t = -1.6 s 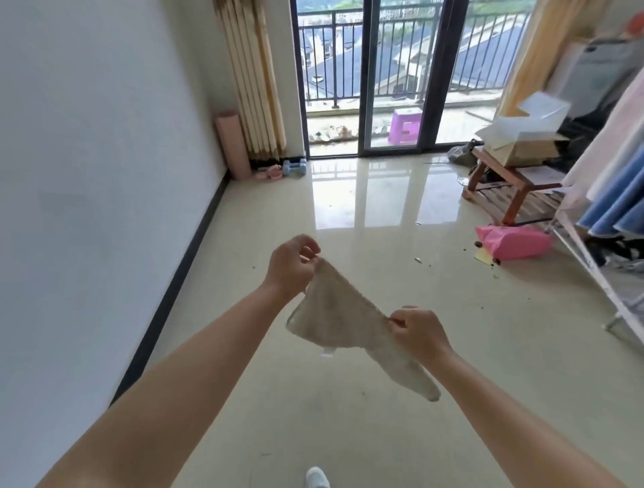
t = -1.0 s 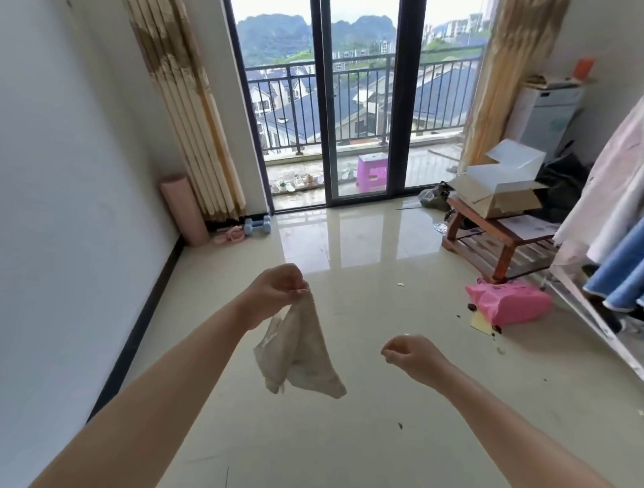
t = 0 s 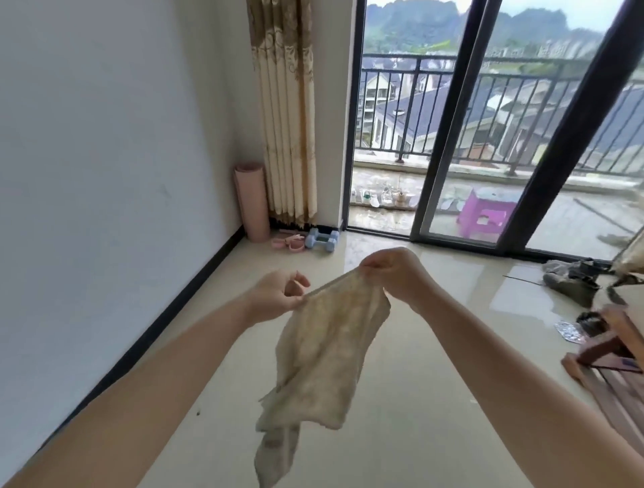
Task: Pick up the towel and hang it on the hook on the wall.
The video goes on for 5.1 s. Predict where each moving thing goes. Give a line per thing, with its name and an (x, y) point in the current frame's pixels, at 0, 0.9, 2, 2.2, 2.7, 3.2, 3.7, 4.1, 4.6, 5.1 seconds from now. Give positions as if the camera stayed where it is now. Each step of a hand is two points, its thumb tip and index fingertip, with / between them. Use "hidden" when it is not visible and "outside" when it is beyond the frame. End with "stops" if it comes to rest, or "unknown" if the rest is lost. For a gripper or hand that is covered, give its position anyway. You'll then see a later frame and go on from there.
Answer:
beige towel: (320, 357) (399, 208) (250, 137) (226, 124) (177, 70) (144, 28) outside (135, 7) (137, 17) (137, 17)
left hand: (308, 296)/(312, 290) (372, 157)/(377, 154) (234, 108)/(238, 106) (211, 95)/(216, 95) (145, 24)/(152, 25) outside outside outside outside (107, 29)/(94, 27)
right hand: (364, 270)/(354, 271) (425, 173)/(424, 175) (233, 86)/(236, 82) (218, 77)/(221, 75) (165, 35)/(175, 40) outside outside outside outside (119, 31)/(105, 24)

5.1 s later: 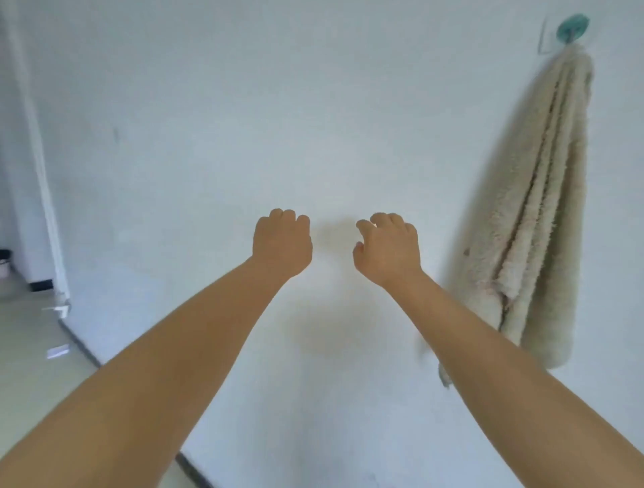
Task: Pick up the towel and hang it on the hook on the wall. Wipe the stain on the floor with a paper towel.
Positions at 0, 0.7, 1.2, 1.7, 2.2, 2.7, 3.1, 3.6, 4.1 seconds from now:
left hand: (303, 231)/(297, 225) outside outside outside outside outside outside outside (3, 299)/(6, 302)
right hand: (363, 238)/(361, 224) outside outside outside outside outside outside outside (9, 304)/(15, 307)

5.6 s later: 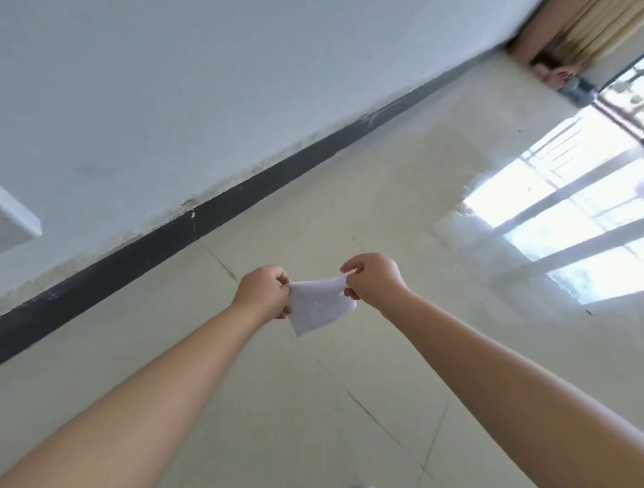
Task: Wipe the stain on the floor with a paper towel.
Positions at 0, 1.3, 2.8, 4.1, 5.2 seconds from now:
folded white paper towel: (320, 303) (409, 290) (382, 254) (430, 255) (413, 285)
left hand: (279, 287)/(291, 295) (384, 290)/(370, 295) (326, 303)/(318, 305) (388, 279)/(376, 268) (417, 302)/(402, 305)
right hand: (359, 283)/(342, 270) (433, 332)/(430, 318) (373, 254)/(368, 238) (426, 265)/(417, 249) (426, 307)/(415, 308)

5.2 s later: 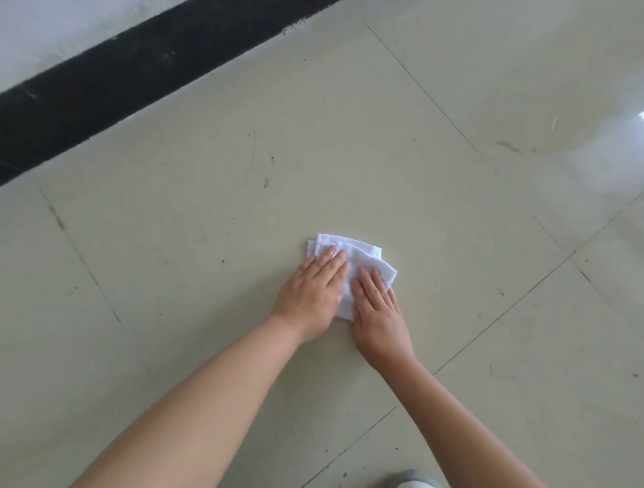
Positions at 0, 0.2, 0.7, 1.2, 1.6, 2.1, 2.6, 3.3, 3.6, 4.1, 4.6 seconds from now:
folded white paper towel: (349, 272) (350, 268) (333, 240) (335, 369) (314, 309) (287, 397) (223, 258) (257, 260) (161, 247) (237, 266) (92, 267)
left hand: (332, 304)/(327, 297) (342, 271)/(325, 282) (315, 257)/(323, 223) (296, 392)/(289, 415) (295, 332)/(291, 338) (259, 393)/(249, 419) (188, 253)/(195, 254) (222, 273)/(223, 291) (138, 275)/(148, 263) (209, 314)/(203, 324) (43, 294)/(62, 281)
right hand: (358, 311)/(355, 304) (368, 303)/(359, 291) (357, 278)/(340, 246) (358, 418)/(339, 407) (325, 327)/(319, 331) (310, 427)/(296, 429) (238, 267)/(224, 252) (289, 269)/(284, 256) (187, 257)/(179, 247) (268, 280)/(260, 276) (123, 267)/(116, 260)

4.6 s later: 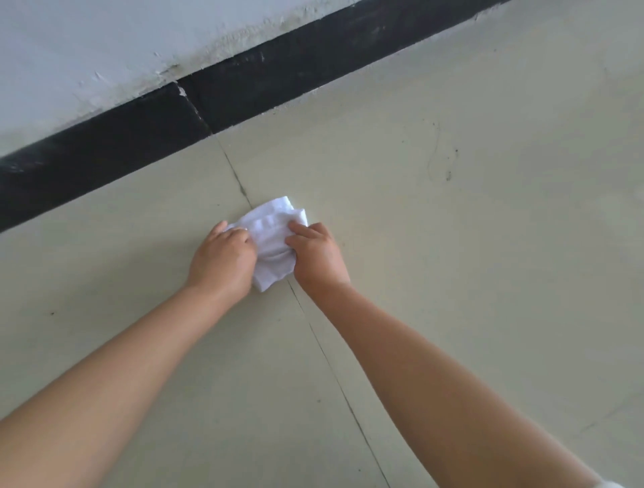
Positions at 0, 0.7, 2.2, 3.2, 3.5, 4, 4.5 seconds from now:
folded white paper towel: (270, 239) (257, 273) (193, 235) (403, 256) (431, 161) (438, 187) (539, 148)
left hand: (231, 259)/(241, 249) (223, 297)/(229, 301) (159, 257)/(163, 239) (378, 267)/(374, 290) (413, 220)/(419, 200) (430, 205)/(421, 216) (509, 203)/(519, 185)
right hand: (299, 243)/(286, 235) (298, 287)/(283, 289) (228, 230)/(217, 227) (451, 288)/(431, 281) (477, 162)/(453, 162) (483, 186)/(463, 203) (583, 178)/(577, 164)

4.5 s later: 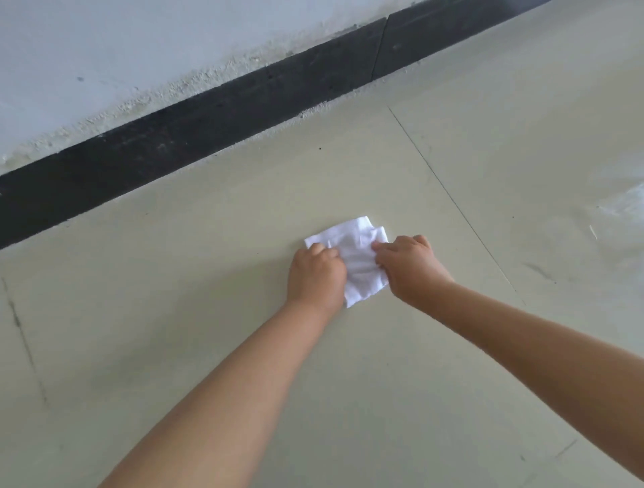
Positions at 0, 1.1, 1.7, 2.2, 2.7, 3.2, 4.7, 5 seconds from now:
folded white paper towel: (352, 259) (357, 322) (410, 316) (357, 448) (390, 439) (537, 280) (630, 292) (630, 288)
left hand: (322, 320)/(325, 304) (335, 330)/(328, 336) (386, 325)/(392, 306) (301, 461)/(328, 414) (374, 459)/(385, 414) (533, 309)/(518, 261) (629, 313)/(600, 316) (628, 303)/(623, 262)
right hand: (404, 286)/(386, 279) (409, 337)/(390, 342) (467, 374)/(448, 356) outside (444, 456)/(430, 445) (570, 270)/(535, 245) outside/(631, 297) outside/(631, 280)

